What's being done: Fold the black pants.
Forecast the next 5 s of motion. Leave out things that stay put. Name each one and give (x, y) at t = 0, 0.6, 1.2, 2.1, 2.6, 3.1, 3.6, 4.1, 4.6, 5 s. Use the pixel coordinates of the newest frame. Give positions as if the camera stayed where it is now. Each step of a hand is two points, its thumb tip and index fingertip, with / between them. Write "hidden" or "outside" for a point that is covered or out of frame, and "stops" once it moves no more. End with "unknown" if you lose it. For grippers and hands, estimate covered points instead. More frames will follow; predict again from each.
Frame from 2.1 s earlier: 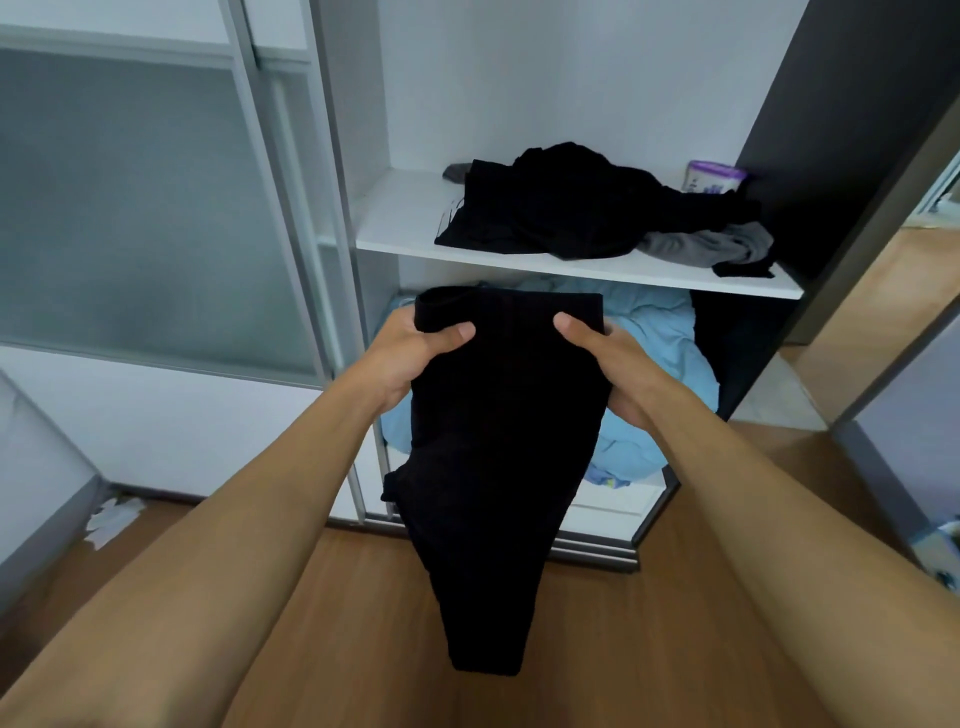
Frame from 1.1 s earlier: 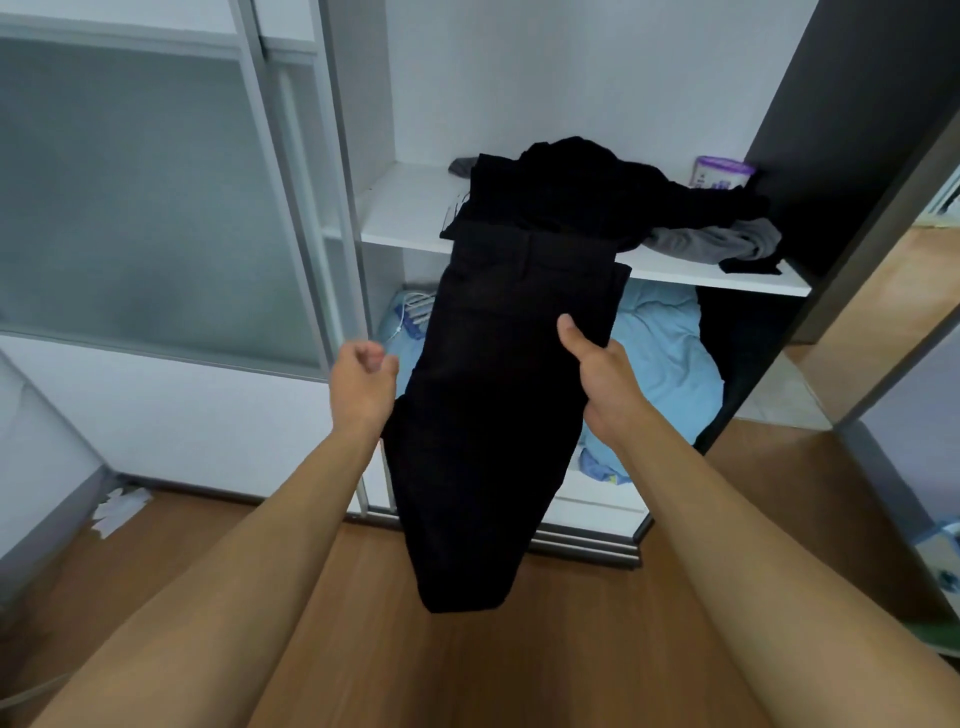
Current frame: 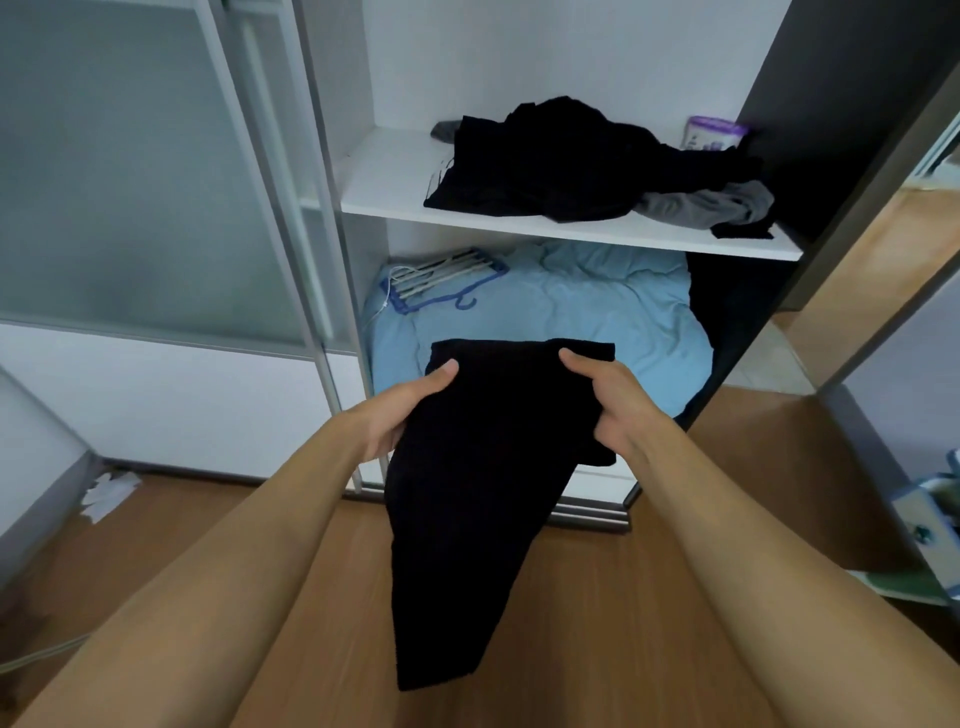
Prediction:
plain black pants: (477, 473) (508, 443) (490, 451) (488, 457) (502, 472) (520, 495) (527, 494) (502, 514) (511, 506) (530, 497)
left hand: (463, 367)/(466, 390) (473, 351)/(478, 348) (469, 369)/(450, 345) (447, 351)/(446, 331) (462, 370)/(480, 348) (490, 388)/(505, 378) (485, 412)/(494, 381) (508, 452)/(506, 410) (487, 445)/(477, 420) (501, 425)/(495, 394)
right hand: (551, 357)/(543, 363) (560, 365)/(551, 362) (556, 358)/(546, 360) (539, 366)/(541, 368) (555, 382)/(555, 386) (577, 413)/(583, 416) (572, 425)/(563, 405) (559, 447)/(557, 444) (552, 422)/(583, 443) (569, 384)/(565, 388)

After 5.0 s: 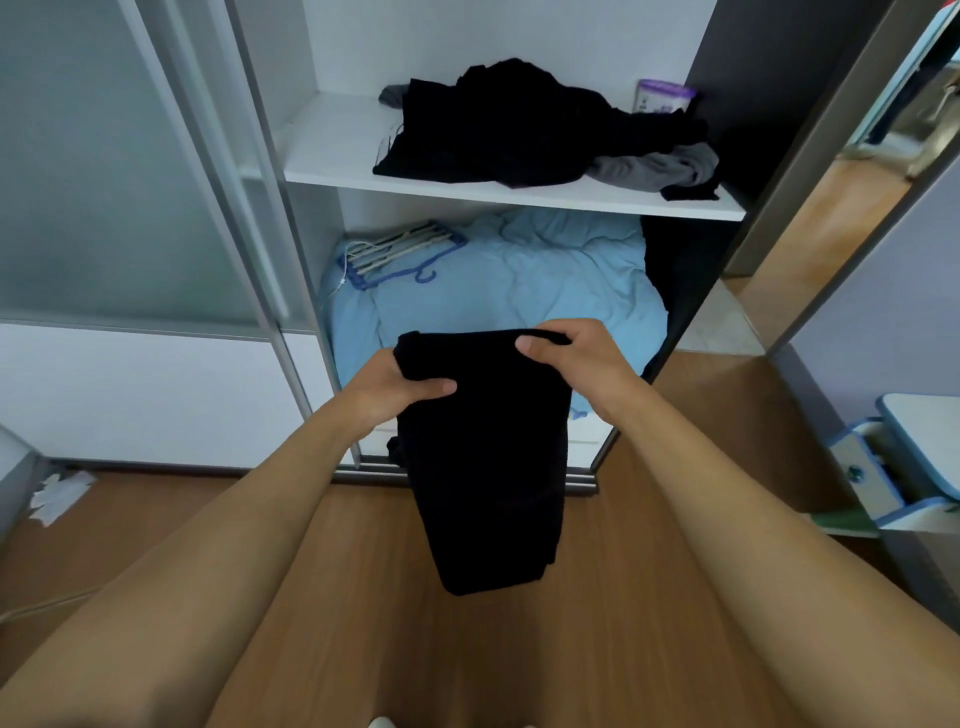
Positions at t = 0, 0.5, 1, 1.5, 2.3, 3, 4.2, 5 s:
plain black pants: (487, 455) (467, 404) (490, 384) (435, 438) (428, 446) (381, 453) (443, 128) (343, 127)
left hand: (457, 387)/(450, 357) (412, 304)/(409, 309) (441, 385)/(450, 371) (422, 355)/(422, 364) (401, 370)/(385, 329) (344, 421)/(341, 404) (421, 197)/(444, 143) (334, 128)/(334, 108)
right hand: (520, 341)/(518, 346) (504, 360)/(499, 356) (528, 314)/(505, 327) (493, 394)/(493, 390) (481, 385)/(488, 393) (434, 424)/(445, 410) (472, 120)/(473, 121) (371, 121)/(369, 129)

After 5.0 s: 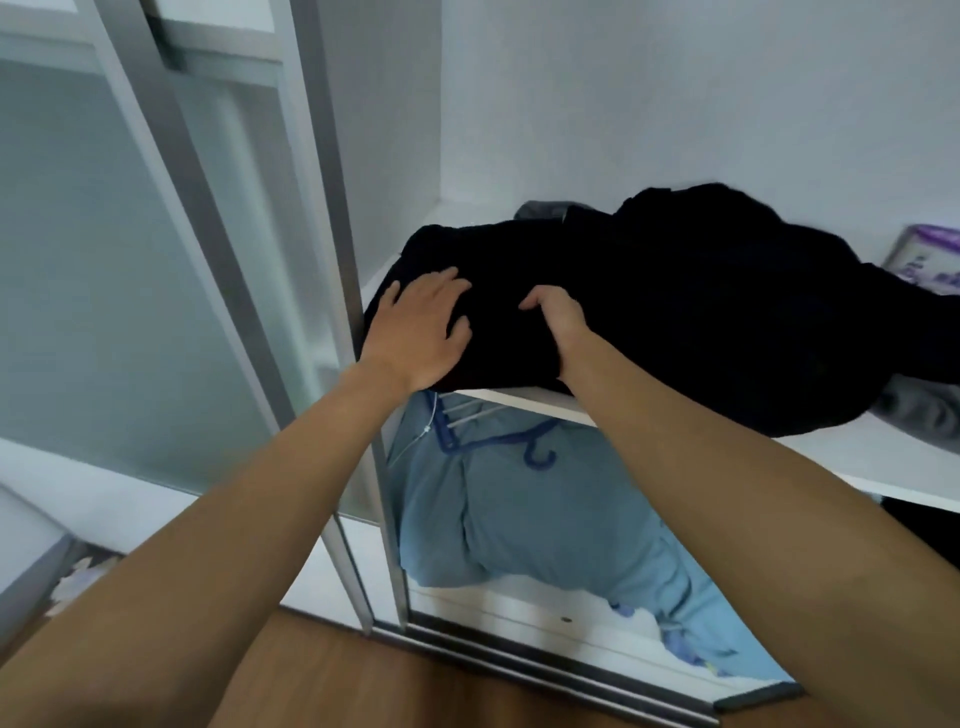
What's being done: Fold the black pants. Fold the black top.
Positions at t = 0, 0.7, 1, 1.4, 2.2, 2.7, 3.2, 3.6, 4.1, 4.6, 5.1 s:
plain black pants: (473, 303) (442, 286) stops
black pants with white-lined waistband: (705, 330) (705, 330) (705, 330) (705, 330) (622, 353) (643, 383) (653, 532) (660, 632) (722, 694) (711, 631) (602, 723)
left hand: (460, 317)/(466, 281) (447, 300)/(441, 262) (464, 311)/(452, 281) (490, 286)/(486, 271) (624, 333)/(609, 330) (705, 380)/(709, 369) (745, 534)/(739, 542) (629, 649)/(648, 660) outside outside outside
right hand: (521, 313)/(513, 315) (495, 301)/(500, 299) (506, 303)/(494, 266) (594, 272)/(596, 238) (715, 375)/(709, 360) (758, 429)/(742, 412) (758, 639)/(734, 622) outside outside outside outside

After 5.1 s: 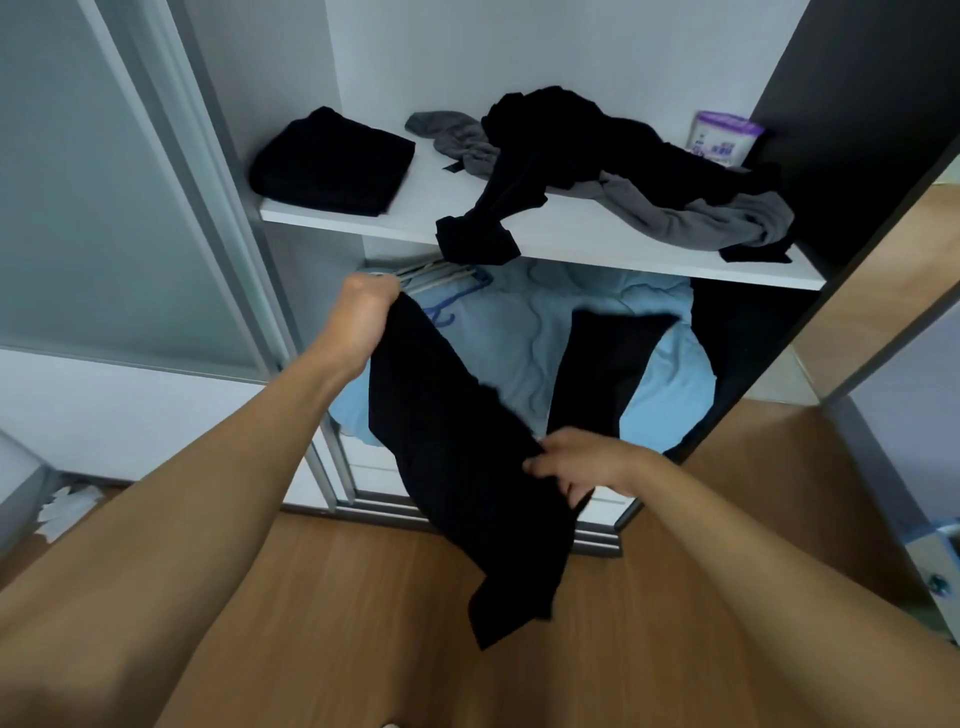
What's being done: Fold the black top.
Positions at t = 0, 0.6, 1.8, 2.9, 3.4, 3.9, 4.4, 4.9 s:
black pants with white-lined waistband: (477, 458) (348, 466) (431, 438) (478, 448) (508, 447) (460, 445) (459, 425) (453, 435)
left hand: (398, 298)/(398, 305) (388, 324)/(345, 327) (399, 335)/(398, 332) (466, 398)/(448, 380) (489, 388)/(484, 378) (462, 382)/(460, 354) (440, 324)/(451, 330) (420, 331)/(436, 320)
right hand: (526, 469)/(525, 475) (418, 428)/(399, 374) (472, 354)/(484, 357) (489, 361)/(503, 371) (505, 357)/(545, 361) (523, 347)/(564, 359) (487, 358)/(509, 370) (491, 378)/(523, 399)

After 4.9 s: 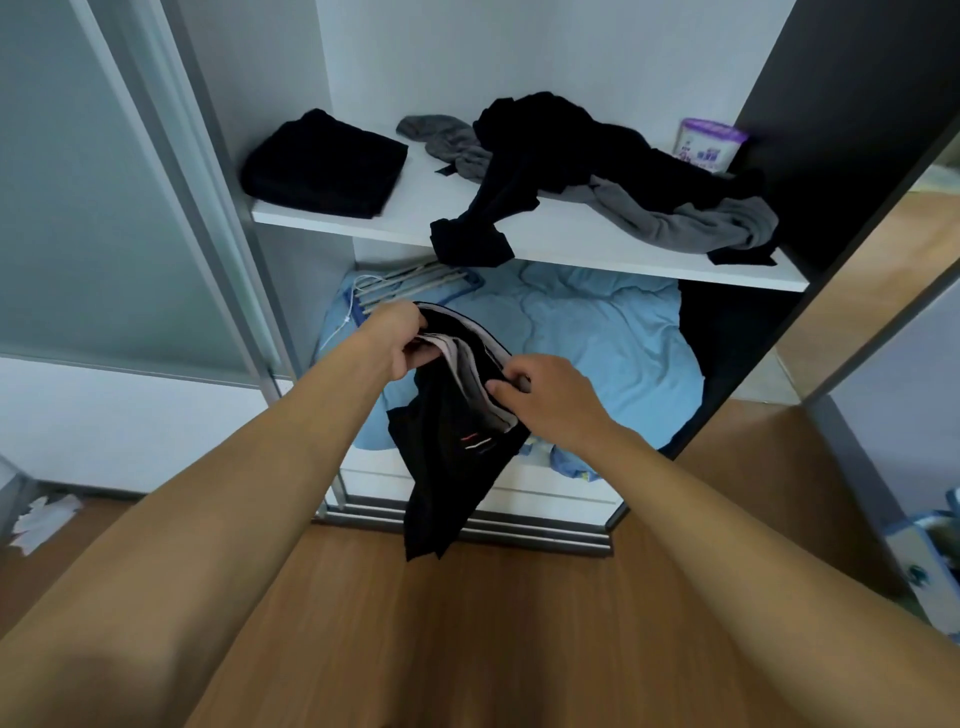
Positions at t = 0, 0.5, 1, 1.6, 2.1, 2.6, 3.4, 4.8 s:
black pants with white-lined waistband: (453, 435) (451, 414) (483, 436) (510, 438) (510, 431) (497, 451) (458, 454) (500, 462)
left hand: (418, 333)/(434, 321) (444, 323)/(451, 314) (445, 346)/(446, 315) (493, 345)/(491, 334) (463, 315)/(478, 320) (474, 350)/(477, 351) (431, 351)/(427, 363) (462, 413)/(468, 398)
right hand: (490, 379)/(522, 399) (519, 382)/(525, 367) (524, 340)/(513, 321) (573, 314)/(570, 323) (579, 334)/(563, 343) (599, 324)/(571, 346) (511, 404)/(508, 393) (580, 389)/(552, 388)

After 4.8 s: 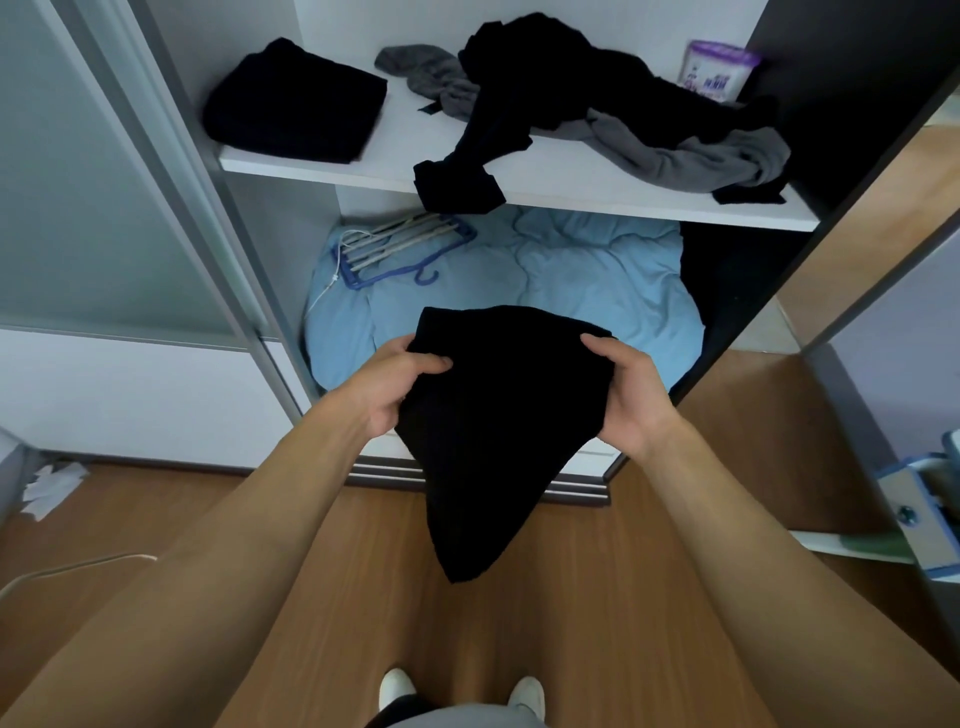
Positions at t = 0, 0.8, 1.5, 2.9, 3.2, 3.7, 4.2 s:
black pants with white-lined waistband: (492, 417) (486, 459) (464, 411) (470, 455) (463, 454) (458, 454) (477, 457)
left hand: (452, 369)/(458, 353) (446, 364)/(467, 374) (400, 317)/(430, 332) (423, 361)/(424, 337) (426, 353)/(435, 330) (415, 344)/(425, 342) (444, 356)/(447, 340)
right hand: (575, 339)/(546, 340) (553, 358)/(535, 367) (547, 355)/(539, 344) (541, 376)/(523, 356) (548, 377)/(534, 361) (528, 403)/(522, 376) (544, 403)/(544, 388)

